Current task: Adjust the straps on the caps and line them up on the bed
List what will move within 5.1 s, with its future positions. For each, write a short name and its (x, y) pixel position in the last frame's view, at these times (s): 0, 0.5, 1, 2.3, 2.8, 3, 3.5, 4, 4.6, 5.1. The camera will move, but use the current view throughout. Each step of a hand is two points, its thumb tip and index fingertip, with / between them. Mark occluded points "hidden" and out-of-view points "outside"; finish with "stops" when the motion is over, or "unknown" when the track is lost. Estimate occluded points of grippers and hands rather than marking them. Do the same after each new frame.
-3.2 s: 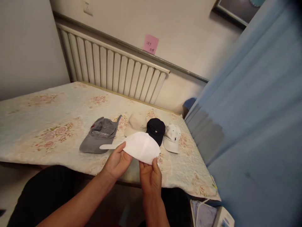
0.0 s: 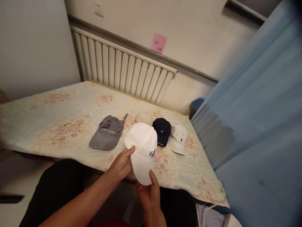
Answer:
white CK baseball cap: (142, 148) (141, 148) (140, 146) (147, 149) (148, 150) (149, 151) (152, 151) (154, 151) (157, 152) (158, 153)
left hand: (138, 147)/(138, 140) (135, 143)/(136, 135) (139, 147)/(138, 138) (139, 149)/(141, 141) (140, 151)/(143, 140) (142, 152)/(145, 142) (135, 150)/(142, 145) (134, 149)/(143, 148) (139, 156)/(146, 162) (138, 157)/(135, 155)
right hand: (150, 169)/(149, 162) (152, 169)/(153, 164) (154, 168)/(146, 161) (157, 162)/(155, 156) (158, 162)/(156, 153) (158, 161)/(155, 152) (164, 158)/(163, 148) (169, 159)/(166, 150) (171, 161)/(169, 152) (173, 161)/(171, 152)

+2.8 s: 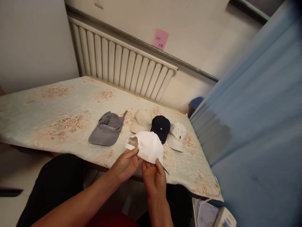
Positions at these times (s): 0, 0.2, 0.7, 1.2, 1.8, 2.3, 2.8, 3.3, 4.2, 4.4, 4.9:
white CK baseball cap: (148, 146) (149, 147) (152, 146) (154, 147) (156, 148) (158, 149) (159, 149) stops
left hand: (140, 147)/(143, 136) (142, 148)/(144, 138) (135, 145)/(142, 141) (134, 145)/(142, 144) (139, 151)/(145, 158) (137, 153)/(134, 150) (143, 143)/(145, 135) (144, 147)/(147, 136) (145, 152)/(147, 138) stops
right hand: (157, 157)/(155, 149) (157, 157)/(154, 148) (164, 153)/(162, 144) (168, 155)/(165, 146) (170, 156)/(168, 148) (172, 157)/(170, 148) (185, 162)/(174, 149) (166, 157)/(162, 150) (167, 157)/(162, 149) (168, 156)/(161, 148) (168, 153)/(159, 145)

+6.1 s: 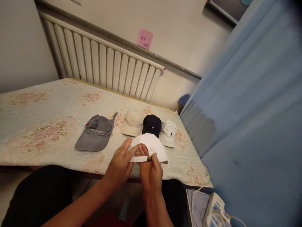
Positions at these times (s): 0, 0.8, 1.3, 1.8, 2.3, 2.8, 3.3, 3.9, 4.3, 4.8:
white CK baseball cap: (149, 148) (149, 146) (148, 145) (145, 142) (143, 143) (141, 143) stops
left hand: (130, 158)/(138, 146) (132, 157)/(137, 143) (131, 155)/(135, 142) (130, 150)/(133, 138) (131, 152)/(135, 142) (137, 151)/(140, 149) (138, 152)/(139, 148) (139, 152)/(138, 151) stops
right hand: (155, 152)/(147, 145) (156, 152)/(154, 145) (156, 149)/(153, 142) (152, 141)/(149, 137) (149, 141)/(144, 137) (148, 143)/(142, 140) (154, 144)/(148, 138) (152, 145)/(147, 140) (152, 145)/(146, 139) (144, 147)/(144, 142)

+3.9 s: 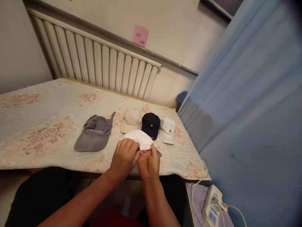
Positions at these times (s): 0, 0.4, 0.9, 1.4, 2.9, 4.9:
white CK baseball cap: (140, 142) (140, 142) (140, 142) (140, 145) (136, 143) (136, 132)
left hand: (139, 150)/(138, 149) (138, 150)/(138, 150) (139, 150)/(138, 150) (123, 155)/(120, 143) (129, 152)/(132, 152) (122, 157)/(126, 155)
right hand: (151, 142)/(146, 138) (151, 143)/(146, 137) (144, 144)/(143, 140) (151, 143)/(152, 141) (146, 139)/(147, 136) (127, 130)/(132, 129)

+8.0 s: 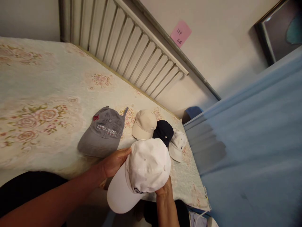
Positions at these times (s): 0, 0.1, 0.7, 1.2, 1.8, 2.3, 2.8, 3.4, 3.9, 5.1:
white CK baseball cap: (144, 170) (145, 170) (152, 173) (153, 170) (151, 166) (147, 162) (146, 162) (146, 162) (146, 162) (148, 162)
left hand: (134, 150)/(143, 152) (134, 150)/(143, 151) (130, 154)/(142, 147) (134, 152)/(137, 154) (135, 155)/(140, 155) (134, 152)/(137, 153) (134, 152)/(138, 152) (134, 152)/(137, 153) (134, 153)/(137, 154) (136, 159)/(141, 156)
right hand: (161, 162)/(153, 161) (161, 162)/(154, 162) (165, 158)/(163, 156) (164, 149)/(167, 155) (163, 143)/(163, 147) (161, 149)/(160, 148) (163, 181)/(164, 186) (159, 185)/(159, 186) (155, 192)/(156, 190) (159, 185)/(160, 182)

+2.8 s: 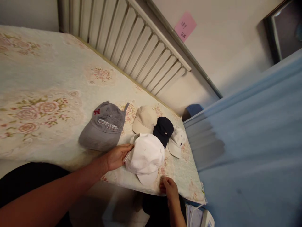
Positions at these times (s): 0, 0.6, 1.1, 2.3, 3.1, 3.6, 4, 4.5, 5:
left hand: (134, 147)/(138, 147) (134, 147)/(137, 148) (134, 147)/(137, 149) (136, 154)/(141, 151) (137, 156)/(141, 154) (137, 155)/(140, 153) (136, 156)/(138, 154) stops
right hand: (162, 175)/(162, 180) (157, 178)/(158, 180) (154, 185)/(155, 184) (158, 179)/(159, 176) (160, 176)/(162, 173) (157, 178)/(159, 175) (147, 182)/(146, 180) (141, 179)/(143, 178) (143, 178)/(146, 175)

